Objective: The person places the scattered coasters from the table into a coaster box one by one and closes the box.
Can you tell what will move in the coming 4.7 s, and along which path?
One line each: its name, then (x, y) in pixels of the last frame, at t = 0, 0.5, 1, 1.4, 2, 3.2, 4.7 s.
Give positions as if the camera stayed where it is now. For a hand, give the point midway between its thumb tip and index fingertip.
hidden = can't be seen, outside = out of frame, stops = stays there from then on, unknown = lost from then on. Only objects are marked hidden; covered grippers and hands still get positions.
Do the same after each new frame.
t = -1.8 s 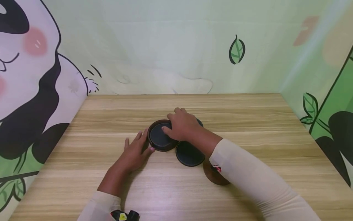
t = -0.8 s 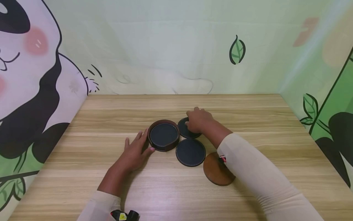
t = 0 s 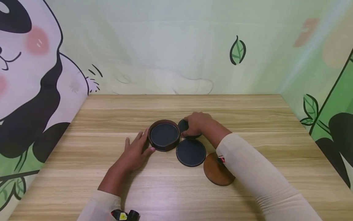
round black coaster: (190, 128) (190, 127) (190, 127) (191, 125) (188, 120) (168, 126) (163, 132)
right hand: (181, 126) (181, 127) (181, 126) (181, 123) (179, 118) (162, 126) (157, 132)

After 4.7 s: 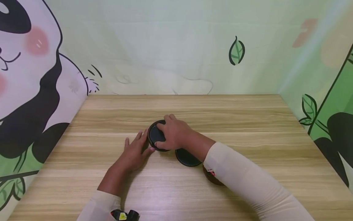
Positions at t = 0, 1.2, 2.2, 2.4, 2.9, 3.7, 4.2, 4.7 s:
round black coaster: (190, 155) (190, 155) (190, 155) (190, 155) (190, 152) (190, 151) (191, 149) (193, 146)
right hand: (157, 132) (157, 131) (176, 143) (178, 147) (180, 153) (180, 151) (182, 148) (184, 145)

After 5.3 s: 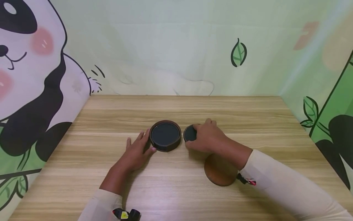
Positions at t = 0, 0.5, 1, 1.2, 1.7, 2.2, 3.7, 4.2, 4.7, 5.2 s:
round black coaster: (197, 136) (189, 130) (177, 128) (174, 129) (167, 132) stops
right hand: (188, 132) (181, 128) (171, 128) (168, 129) (161, 133) (158, 133) (183, 149) (194, 160) (206, 163) (208, 167)

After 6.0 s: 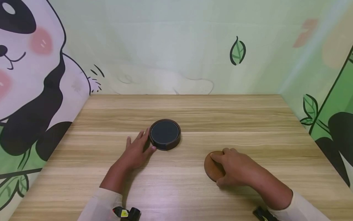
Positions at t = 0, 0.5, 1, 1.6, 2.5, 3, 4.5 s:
round brown coaster: (220, 167) (219, 166) (217, 160) (204, 141) (179, 130) (170, 128) (162, 130)
right hand: (209, 165) (209, 163) (208, 155) (196, 139) (173, 129) (166, 129) (160, 133)

